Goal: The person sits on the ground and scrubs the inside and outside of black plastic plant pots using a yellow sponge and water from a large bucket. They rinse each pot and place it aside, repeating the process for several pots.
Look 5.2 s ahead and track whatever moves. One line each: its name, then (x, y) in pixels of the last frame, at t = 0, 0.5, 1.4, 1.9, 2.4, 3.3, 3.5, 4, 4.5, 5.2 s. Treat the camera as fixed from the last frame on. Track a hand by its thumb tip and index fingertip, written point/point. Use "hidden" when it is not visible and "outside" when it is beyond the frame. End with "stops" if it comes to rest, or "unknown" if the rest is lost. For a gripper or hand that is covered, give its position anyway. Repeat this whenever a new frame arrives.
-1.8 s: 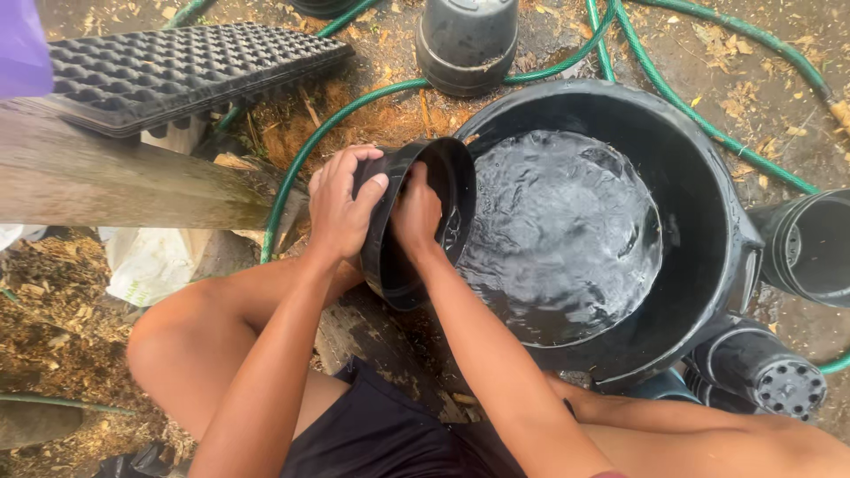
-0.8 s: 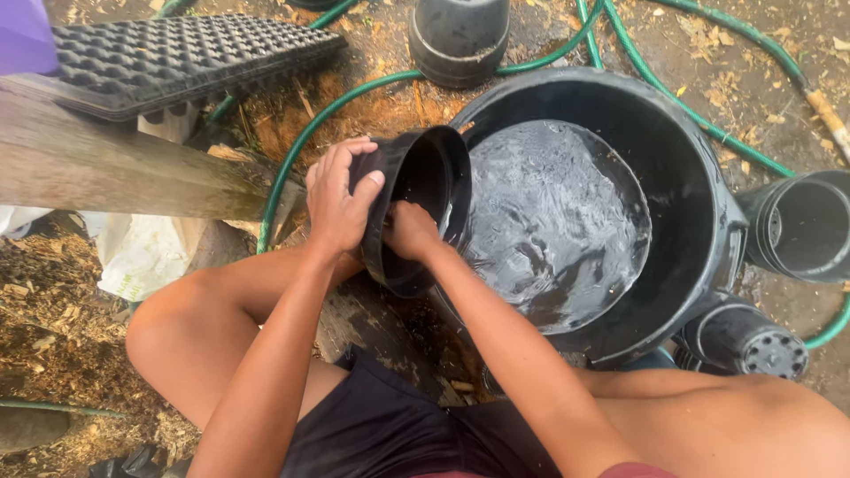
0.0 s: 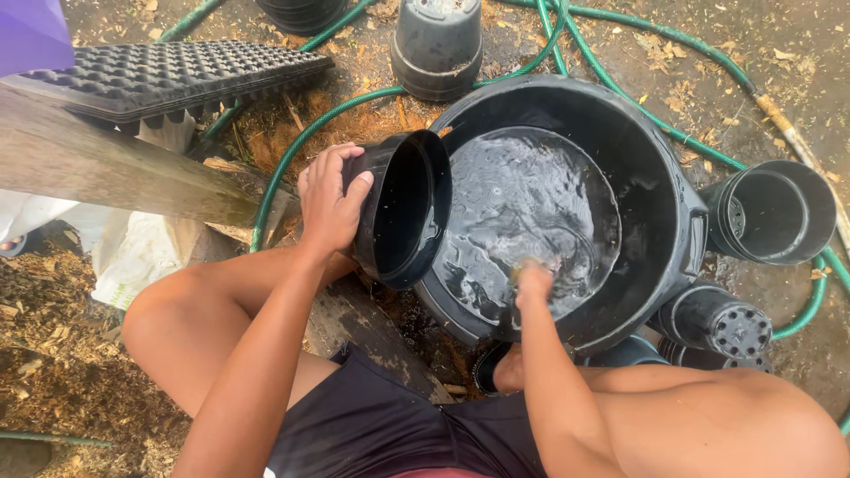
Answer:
black plastic plant pot: (396, 208) (402, 206) (401, 201) (398, 206) (381, 235) (376, 215) (374, 224) (393, 235) (386, 236) (379, 227)
yellow sponge: (519, 271) (462, 254) (451, 262) (520, 253) (562, 255) stops
small wooden stick: hidden hidden hidden hidden hidden (447, 230) (449, 224) (458, 218) (469, 211) hidden
left hand: (366, 179)/(356, 153) (397, 177)/(378, 149) (406, 163)/(383, 140) (400, 172)/(381, 146) (365, 251)/(347, 205) (382, 248)/(378, 210) (344, 225)/(337, 185) (362, 252)/(352, 185) (337, 259)/(333, 192) (317, 244)/(316, 184)
right hand: (525, 251)/(525, 248) (457, 231)/(451, 230) (402, 243)/(395, 246) (509, 230)/(506, 229) (436, 249)/(438, 239) (428, 229)/(426, 210) (429, 224)/(428, 205) (500, 239)/(493, 231) (456, 218)/(440, 204) (488, 230)/(478, 218)

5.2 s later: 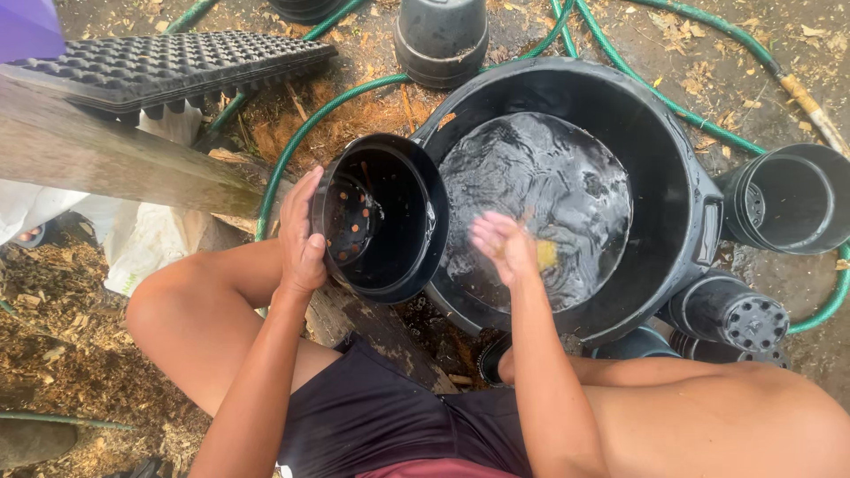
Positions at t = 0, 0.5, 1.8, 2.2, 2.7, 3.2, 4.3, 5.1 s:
black plastic plant pot: (380, 216) (381, 217) (383, 230) (389, 233) (390, 230) (391, 232) (389, 223) (385, 208)
left hand: (316, 233)/(317, 173) (325, 231)/(324, 172) (325, 233)/(339, 178) (346, 235)/(349, 180) (363, 237)/(360, 180) (360, 235)/(357, 179) (370, 213)/(363, 165) (364, 196)/(355, 158)
right hand: (495, 219)/(484, 208) (506, 212)/(500, 199) (395, 254)/(403, 241) (391, 237)/(398, 237) (378, 238)/(382, 242) (378, 237)/(384, 236) (361, 233)/(370, 235) (360, 252)/(362, 244)

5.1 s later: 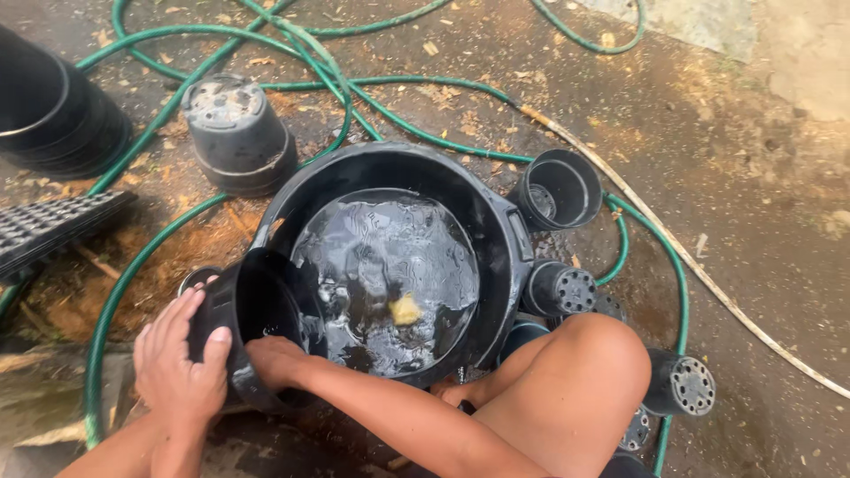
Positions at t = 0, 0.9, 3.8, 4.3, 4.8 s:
black plastic plant pot: (252, 329) (213, 295) (235, 267) (231, 289) (223, 307)
small wooden stick: hidden hidden (322, 301) (320, 309) (378, 275)
left hand: (224, 328)/(198, 295) (203, 289)/(172, 265) unknown
right hand: (248, 381)/(246, 372) (352, 308)/(350, 300) (300, 316)/(301, 288) (299, 324)/(298, 303) (366, 279)/(365, 286)

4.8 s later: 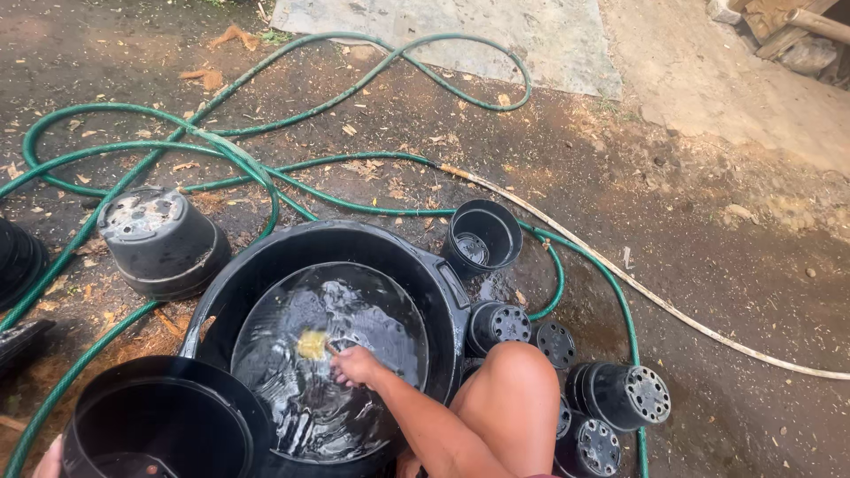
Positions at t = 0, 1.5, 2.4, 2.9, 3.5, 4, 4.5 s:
black plastic plant pot: (162, 425) (190, 452) (204, 455) stops
small wooden stick: (333, 351) (406, 337) (220, 452) hidden hidden hidden hidden
left hand: (131, 423)/(67, 387) outside/(102, 440) outside/(128, 439) outside/(122, 453) outside/(125, 456) outside/(130, 456) outside/(128, 455)
right hand: (321, 357)/(321, 365) (381, 330)/(375, 333) (235, 445)/(246, 439) (220, 460)/(233, 458) (236, 458)/(250, 449) (224, 445)/(232, 446) (225, 447)/(234, 446)

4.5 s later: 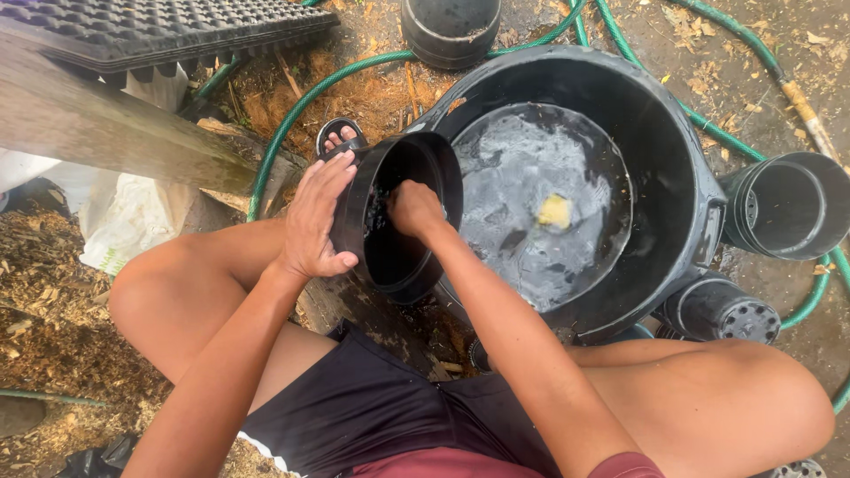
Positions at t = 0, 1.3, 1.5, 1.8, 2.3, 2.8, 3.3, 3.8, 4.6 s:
black plastic plant pot: (396, 216) (393, 208) (396, 197) (404, 193) (404, 191) (411, 193) (416, 190) (427, 195) (388, 223)
small wooden stick: hidden (394, 206) (531, 174) (503, 224) (458, 201) (548, 251) (537, 214) (475, 190) (443, 214)
left hand: (358, 255)/(351, 168) (354, 244)/(346, 159) (361, 228)/(349, 147) (391, 219)/(370, 139) (382, 213)/(368, 135) (410, 212)/(387, 137) (439, 211)/(415, 134) (458, 221)/(442, 141) (377, 234)/(380, 184)
right hand: (387, 211)/(392, 215) (414, 211)/(408, 219) (519, 170)/(510, 181) (503, 227)/(492, 227) (459, 212)/(452, 211) (541, 234)/(532, 240) (528, 215)/(518, 211) (479, 204)/(468, 204) (429, 221)/(427, 214)

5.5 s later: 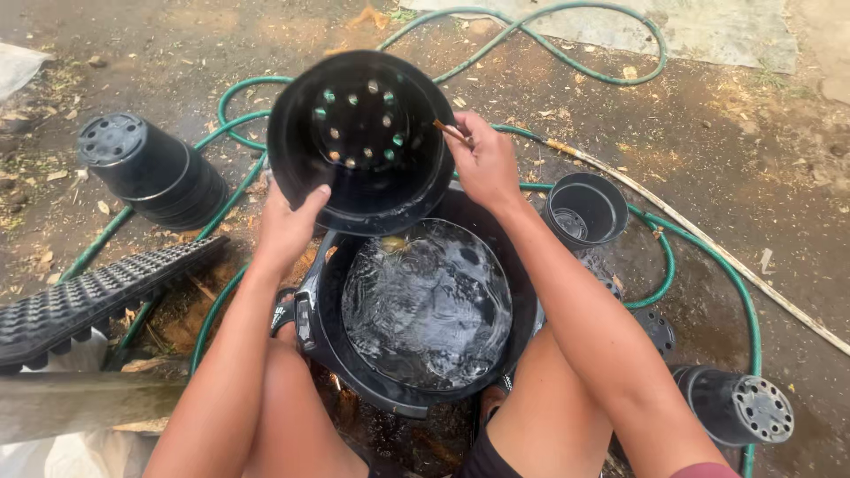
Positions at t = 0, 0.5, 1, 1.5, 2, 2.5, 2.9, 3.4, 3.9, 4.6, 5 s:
black plastic plant pot: (361, 142) (376, 167) (359, 129) (375, 139) (373, 179) (366, 192) (389, 217) (388, 235) (350, 248) (336, 306) (322, 304)
small wooden stick: (449, 130) (461, 148) (465, 138) (469, 143) (473, 149) (454, 150) (450, 150) (480, 129) (616, 199) (678, 333) (685, 270)
left hand: (325, 190)/(307, 163) (339, 221)/(330, 202) (320, 211)/(281, 163) (328, 208)/(300, 169) (310, 208)/(327, 243) (296, 211)/(307, 265) (342, 247)/(314, 207) (377, 247)/(372, 240) (283, 234)/(301, 235) (271, 315)/(298, 296) (259, 323)/(284, 305)
right hand: (449, 134)/(448, 120) (449, 139)/(449, 119) (450, 140)/(447, 120) (459, 136)/(458, 117) (449, 152)/(448, 139) (435, 163)/(437, 157) (442, 160)/(450, 164) (469, 143)/(474, 142) (615, 213)/(610, 211) (674, 338)/(673, 334) (681, 287)/(681, 277)

